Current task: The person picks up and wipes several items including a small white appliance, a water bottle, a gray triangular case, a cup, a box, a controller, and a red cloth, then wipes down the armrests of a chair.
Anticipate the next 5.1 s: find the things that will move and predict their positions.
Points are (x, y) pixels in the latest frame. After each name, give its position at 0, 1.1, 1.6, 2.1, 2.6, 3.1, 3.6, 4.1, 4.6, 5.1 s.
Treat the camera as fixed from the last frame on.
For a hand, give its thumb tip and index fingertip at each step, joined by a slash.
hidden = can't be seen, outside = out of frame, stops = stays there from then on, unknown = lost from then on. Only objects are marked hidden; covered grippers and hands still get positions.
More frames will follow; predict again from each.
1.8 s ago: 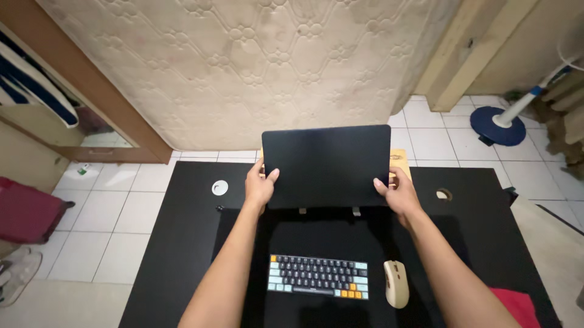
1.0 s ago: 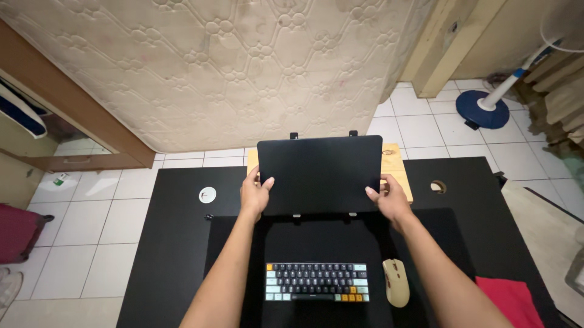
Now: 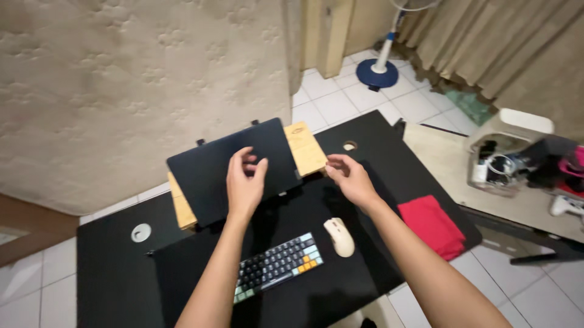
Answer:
small white air cooler fan: (511, 135) (511, 135) (511, 135) (511, 135) (511, 135) (507, 134) (515, 130) (553, 99) (578, 95) (510, 146)
left hand: (265, 161)/(251, 149) outside outside outside (573, 104)/(542, 84) (517, 124)/(493, 106) (528, 118)/(510, 100) (569, 96)/(540, 75) outside (576, 153)/(520, 136)
right hand: (328, 169)/(328, 159) outside outside outside outside (553, 123)/(560, 121) (556, 115)/(558, 116) outside outside outside

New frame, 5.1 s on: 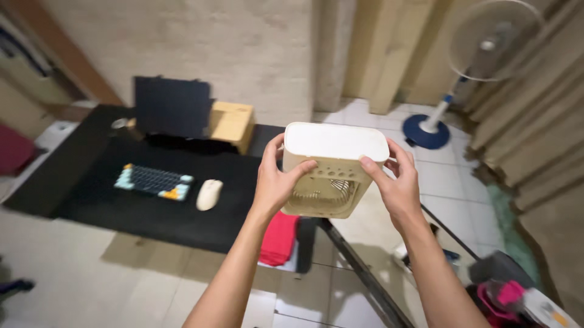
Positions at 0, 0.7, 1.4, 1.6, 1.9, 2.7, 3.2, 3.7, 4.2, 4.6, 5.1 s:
small white air cooler fan: (332, 169) (163, 163) (104, 134) (106, 127) (116, 113) (158, 104) (168, 106) (166, 104) (168, 105) (161, 100) (148, 100)
left hand: (313, 166)/(288, 136) (86, 163)/(58, 140) (31, 126)/(1, 110) (39, 117)/(7, 100) (53, 103)/(30, 85) (104, 87)/(98, 70) (115, 89)/(111, 74) (111, 80)/(108, 69) (113, 78)/(110, 71) (101, 74)/(94, 60) (138, 80)/(145, 64)
right hand: (364, 161)/(382, 139) (133, 145)/(162, 122) (62, 110)/(83, 89) (63, 103)/(81, 82) (73, 89)/(91, 72) (113, 78)/(137, 67) (124, 80)/(149, 70) (125, 79)/(151, 70) (129, 84)/(149, 74) (121, 84)/(143, 73) (151, 109)/(180, 102)

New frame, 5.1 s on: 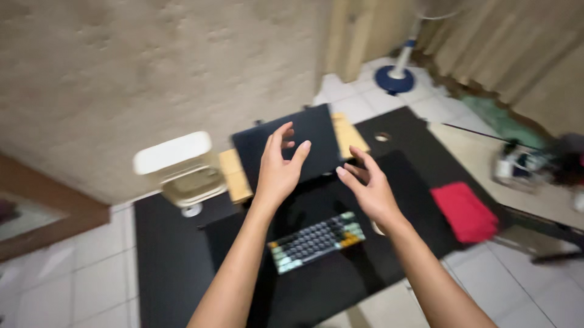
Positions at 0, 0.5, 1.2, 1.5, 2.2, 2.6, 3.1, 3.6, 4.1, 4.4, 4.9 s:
clear plastic box of cables: (517, 168) (517, 168) (517, 168) (517, 168) (517, 168) (517, 168) (524, 167) (526, 164) (543, 148) (546, 138) (514, 120)
left hand: (308, 145)/(291, 123) (569, 191)/(542, 160) outside outside/(583, 135) (565, 141)/(545, 133) (517, 151)/(502, 147) (505, 153)/(499, 151) (507, 151)/(503, 149) (524, 140)/(517, 136) (520, 134)/(511, 132) (488, 124)/(479, 122)
right hand: (339, 171)/(350, 147) outside outside outside outside (569, 166)/(574, 165) (562, 166)/(555, 168) (559, 172)/(555, 171) (574, 156)/(569, 154) (576, 139)/(568, 138) (536, 120)/(528, 119)

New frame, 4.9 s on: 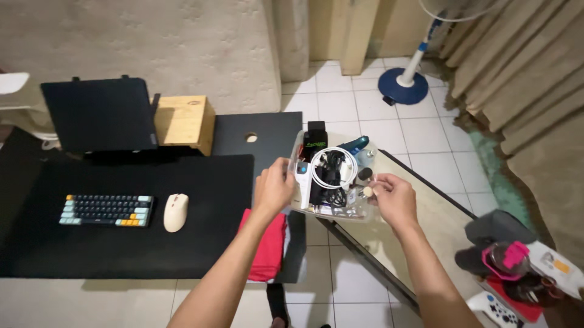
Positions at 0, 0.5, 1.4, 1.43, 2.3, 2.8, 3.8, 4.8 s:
clear plastic box of cables: (334, 175) (274, 146) (248, 122) (247, 122) (229, 126) stops
dark water bottle with pink lid: (500, 260) (500, 260) (500, 260) (500, 260) (500, 260) (500, 260) (500, 260) (477, 244)
left hand: (290, 170)/(290, 164) (234, 148)/(234, 142) (217, 124)/(218, 123) (218, 125)/(218, 123) (230, 114)/(228, 107) (325, 139)/(324, 128) (519, 289)/(509, 234) (484, 254)/(495, 218)
right hand: (373, 184)/(371, 180) (312, 148)/(310, 144) (280, 123)/(278, 124) (279, 122)/(277, 123) (278, 132)/(281, 122) (348, 160)/(353, 147) (560, 300)/(564, 285) (490, 255)/(505, 244)

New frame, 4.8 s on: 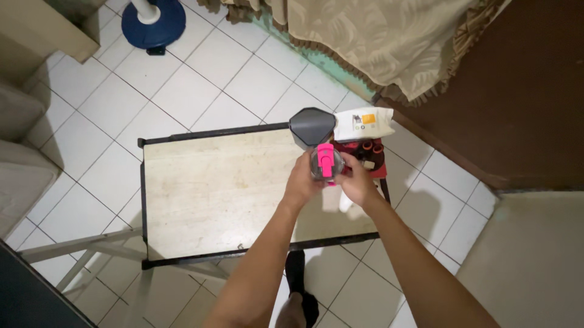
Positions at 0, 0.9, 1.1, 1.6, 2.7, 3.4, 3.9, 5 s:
dark water bottle with pink lid: (327, 163) (328, 183) (312, 212) outside outside outside outside outside
left hand: (330, 184)/(314, 146) (343, 222)/(309, 175) (332, 261)/(286, 216) outside outside outside outside outside
right hand: (336, 177)/(339, 154) (344, 208)/(351, 173) (327, 247)/(332, 203) outside outside outside outside outside

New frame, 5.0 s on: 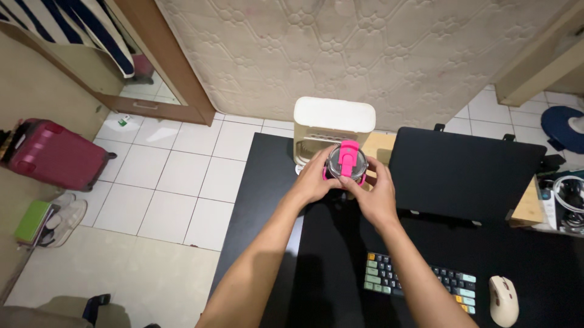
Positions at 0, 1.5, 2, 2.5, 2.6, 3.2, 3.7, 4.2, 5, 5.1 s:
dark water bottle with pink lid: (347, 166) (342, 182) (342, 182) hidden hidden hidden hidden hidden hidden hidden
left hand: (345, 186)/(336, 144) outside outside outside outside outside outside outside outside outside
right hand: (342, 179)/(365, 158) outside outside outside outside outside outside outside outside outside

